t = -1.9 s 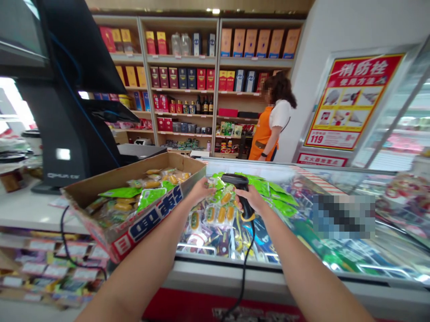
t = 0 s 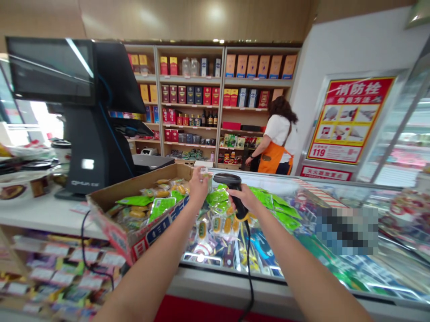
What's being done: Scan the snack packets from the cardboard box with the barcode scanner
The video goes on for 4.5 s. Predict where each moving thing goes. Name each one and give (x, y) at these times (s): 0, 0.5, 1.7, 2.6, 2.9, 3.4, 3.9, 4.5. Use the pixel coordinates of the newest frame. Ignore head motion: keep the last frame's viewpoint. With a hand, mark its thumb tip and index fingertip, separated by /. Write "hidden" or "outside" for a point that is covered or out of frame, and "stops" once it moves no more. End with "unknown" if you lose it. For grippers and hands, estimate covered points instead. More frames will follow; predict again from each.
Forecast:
black and yellow barcode scanner: (234, 191) (239, 189) (244, 206) (244, 207) (244, 206) (243, 197) (233, 189) (244, 199)
clear-wrapped yellow snack packet: (205, 177) (219, 193) (213, 192) (213, 192) (214, 192) (211, 183) (207, 185) hidden
left hand: (209, 179)/(205, 166) (220, 192)/(220, 190) (219, 189)/(213, 184) (220, 190)/(214, 183) (220, 190)/(215, 183) (215, 184)/(213, 176) (205, 185)/(208, 183) (217, 211)/(213, 205)
right hand: (226, 192)/(230, 195) (231, 189)/(235, 192) (237, 208)/(240, 212) (237, 210)/(243, 215) (237, 210)/(240, 212) (237, 197)/(237, 200) (225, 189)/(227, 193) (237, 198)/(239, 202)

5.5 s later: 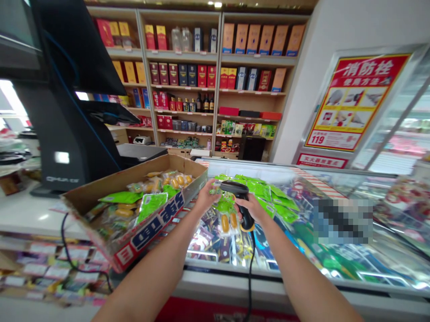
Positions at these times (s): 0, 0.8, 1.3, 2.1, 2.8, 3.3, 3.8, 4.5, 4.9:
black and yellow barcode scanner: (241, 199) (240, 198) (231, 182) (242, 194) (246, 199) (244, 200) (243, 200) (233, 185) (249, 194)
clear-wrapped yellow snack packet: (191, 233) (191, 233) (191, 233) (210, 215) (224, 188) (223, 190) (221, 190) (202, 177) hidden
clear-wrapped yellow snack packet: (215, 190) (215, 189) (199, 173) hidden hidden hidden hidden hidden hidden
left hand: (223, 196)/(218, 181) (222, 195)/(215, 182) (202, 167)/(198, 167) (208, 217)/(203, 215) (224, 192)/(217, 181) (226, 195)/(220, 181) (224, 194)/(219, 181) (202, 164)/(198, 166) (234, 226)/(222, 213)
right hand: (234, 200)/(235, 201) (233, 199)/(233, 201) (222, 183)/(224, 185) (235, 193)/(236, 195) (239, 198)/(239, 201) (236, 200)/(239, 206) (236, 201)/(238, 205) (225, 186)/(226, 189) (242, 191)/(243, 196)

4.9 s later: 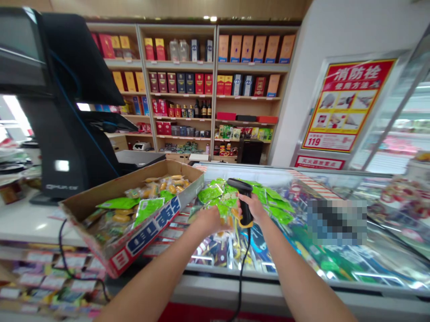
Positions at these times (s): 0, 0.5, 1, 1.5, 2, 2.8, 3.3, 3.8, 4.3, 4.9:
black and yellow barcode scanner: (244, 197) (241, 198) (241, 199) (238, 203) (236, 206) (235, 198) (226, 186) (244, 192) (245, 197) (239, 204)
clear-wrapped yellow snack packet: (222, 224) (218, 215) (211, 196) (207, 192) (207, 193) (204, 186) (201, 179) hidden hidden hidden
clear-wrapped yellow snack packet: (230, 222) (230, 222) (230, 222) (230, 222) (230, 222) (230, 222) (230, 222) (233, 220) (210, 195) (209, 190)
left hand: (230, 229)/(218, 217) (212, 221)/(217, 216) (217, 196)/(213, 198) (207, 188)/(204, 184) (207, 187)/(204, 183) (207, 186)/(206, 180) (196, 178)/(202, 171) (232, 232)/(230, 218) (218, 192)/(213, 191) (211, 189)/(207, 182)
right hand: (237, 194)/(238, 199) (233, 198)/(234, 201) (234, 199)/(233, 200) (231, 205)/(231, 206) (229, 210)/(234, 214) (229, 199)/(227, 201) (216, 186)/(219, 188) (234, 191)/(238, 195) (238, 196)/(236, 197) (232, 209)/(236, 210)

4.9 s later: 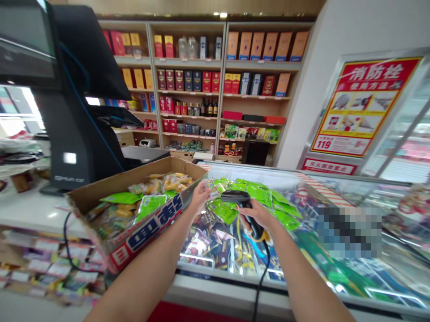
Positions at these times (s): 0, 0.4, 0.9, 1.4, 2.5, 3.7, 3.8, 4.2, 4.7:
black and yellow barcode scanner: (243, 206) (242, 207) (242, 207) (241, 206) (275, 211) (249, 203) stops
clear-wrapped yellow snack packet: hidden hidden hidden hidden (251, 226) (218, 187) stops
right hand: (236, 210)/(239, 212) (235, 211)/(239, 214) (236, 211)/(239, 214) (234, 208)/(235, 210) (265, 208)/(266, 211) (242, 204)/(240, 204) (242, 205)/(240, 205) (241, 206)/(241, 207) (240, 209)/(243, 212)

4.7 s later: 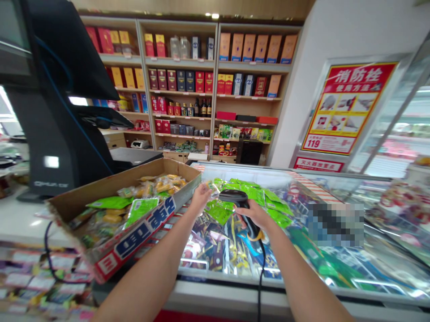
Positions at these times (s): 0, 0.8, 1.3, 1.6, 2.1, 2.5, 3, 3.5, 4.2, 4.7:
black and yellow barcode scanner: (241, 206) (241, 207) (232, 198) (216, 187) (272, 207) (288, 216) (257, 198) (236, 205) stops
clear-wrapped yellow snack packet: (212, 191) (212, 191) (197, 176) hidden hidden hidden hidden hidden hidden hidden
clear-wrapped yellow snack packet: (257, 230) (257, 230) (257, 230) (257, 230) (257, 230) (238, 212) (218, 193) (211, 191) stops
left hand: (216, 189)/(211, 185) (217, 189)/(212, 184) (203, 181)/(200, 173) (177, 167)/(169, 154) (255, 224)/(247, 214) unknown
right hand: (234, 209)/(236, 212) (234, 210)/(236, 213) (224, 200)/(224, 202) (207, 189)/(211, 192) (262, 205)/(264, 208) (277, 212)/(278, 216) (247, 196)/(249, 199) (231, 209)/(232, 211) stops

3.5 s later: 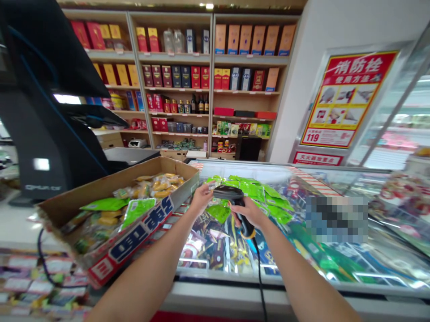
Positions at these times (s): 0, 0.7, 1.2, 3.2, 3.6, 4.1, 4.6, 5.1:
black and yellow barcode scanner: (236, 203) (239, 202) (238, 203) (244, 204) (253, 190) (250, 194) (248, 198) (246, 200)
green snack packet: hidden hidden hidden (217, 205) (220, 193) (219, 195) (207, 181) (212, 184)
left hand: (219, 192)/(217, 181) (221, 195)/(219, 185) (219, 194)/(219, 186) (220, 211)/(221, 202) (219, 199)/(225, 186) (222, 204)/(222, 193) (214, 184)/(209, 179) (219, 186)/(213, 179)
right hand: (230, 208)/(232, 209) (231, 204)/(234, 208) (230, 205)/(231, 207) (241, 200)/(240, 206) (248, 186)/(245, 189) (247, 190)/(241, 194) (244, 194)/(239, 197) (241, 196)/(239, 200)

